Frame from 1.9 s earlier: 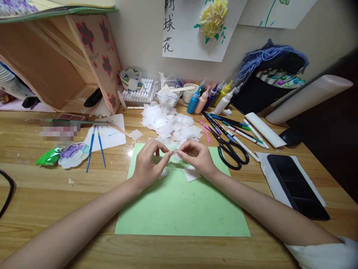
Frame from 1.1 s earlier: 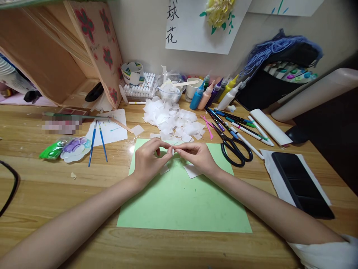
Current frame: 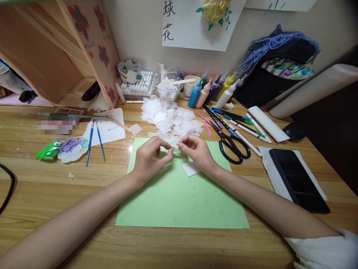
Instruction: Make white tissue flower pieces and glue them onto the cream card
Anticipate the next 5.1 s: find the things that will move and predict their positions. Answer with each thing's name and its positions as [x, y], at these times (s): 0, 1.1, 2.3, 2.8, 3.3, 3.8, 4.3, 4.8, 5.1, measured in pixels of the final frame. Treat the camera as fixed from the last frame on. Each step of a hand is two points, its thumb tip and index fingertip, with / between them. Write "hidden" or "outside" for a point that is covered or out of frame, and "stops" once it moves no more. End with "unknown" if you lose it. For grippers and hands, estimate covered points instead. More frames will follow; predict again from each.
thin white tissue square: [176, 148] [175, 149] [175, 139] [169, 133] [173, 138] [178, 144] [177, 144] stops
right hand: [177, 144]/[180, 146] [179, 145]/[183, 149] [180, 138]/[184, 145] [174, 132]/[174, 136] [180, 136]/[180, 141] [181, 143]/[179, 147] [179, 145]/[177, 145] [179, 145]/[177, 148] [179, 146]/[177, 151]

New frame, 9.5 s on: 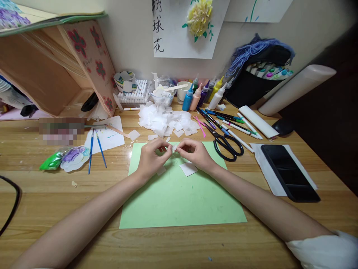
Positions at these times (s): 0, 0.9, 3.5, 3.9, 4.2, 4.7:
small stack of white tissue squares: [189, 169] [189, 169] [180, 153] [180, 155] [180, 158] [179, 162]
thin white tissue square: hidden hidden hidden [179, 144] [173, 149] [182, 140]
left hand: [172, 148]/[172, 150] [170, 146]/[168, 150] [158, 135]/[162, 131] [176, 150]/[174, 151] [173, 149]/[171, 157] [172, 152]/[171, 151]
right hand: [176, 149]/[177, 152] [176, 147]/[178, 153] [187, 152]/[185, 155] [180, 146]/[181, 148] [176, 150]/[178, 150] [183, 141]/[183, 142]

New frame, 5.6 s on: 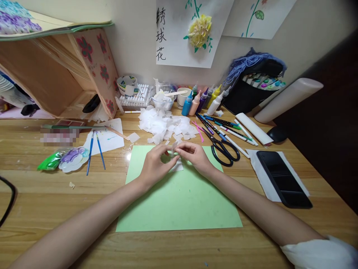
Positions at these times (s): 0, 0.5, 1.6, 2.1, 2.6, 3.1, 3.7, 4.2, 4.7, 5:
left hand: [177, 156]/[174, 156] [172, 147]/[172, 155] [175, 153]/[175, 153] [174, 153]/[174, 153] [174, 152]/[174, 153] [174, 152]/[176, 150] [173, 150]/[175, 148] [174, 150]/[175, 151] [175, 151]/[176, 151] [178, 153]/[178, 149]

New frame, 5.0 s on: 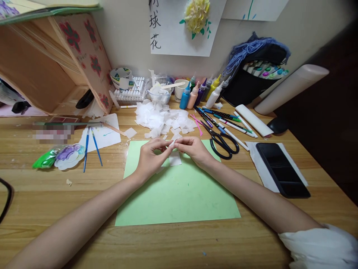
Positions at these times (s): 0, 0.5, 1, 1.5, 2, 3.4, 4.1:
thin white tissue square: [174, 141] [172, 139] [173, 146] [174, 143] [173, 147] [164, 156] [170, 156]
left hand: [175, 147]/[176, 143] [167, 140]/[167, 144] [153, 135]/[153, 143] [170, 147]/[171, 142] [171, 148]/[177, 143] [149, 133]/[151, 131] [158, 143]/[160, 139]
right hand: [174, 145]/[172, 146] [173, 145]/[176, 147] [176, 145]/[180, 147] [175, 144]/[178, 147] [174, 145]/[175, 146] [178, 139]/[180, 137] [173, 148]/[174, 150]

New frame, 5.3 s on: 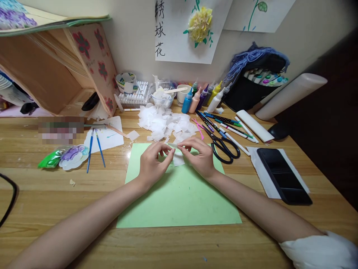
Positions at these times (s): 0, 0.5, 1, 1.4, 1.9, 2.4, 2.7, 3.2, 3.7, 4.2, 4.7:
right hand: [180, 148]/[177, 147] [175, 152]/[171, 150] [177, 149]/[172, 149] [179, 148]/[174, 155] [176, 152]/[170, 152] [177, 148]/[171, 142] [176, 151]/[172, 144] [176, 149]/[178, 148] [175, 152]/[169, 149] stops

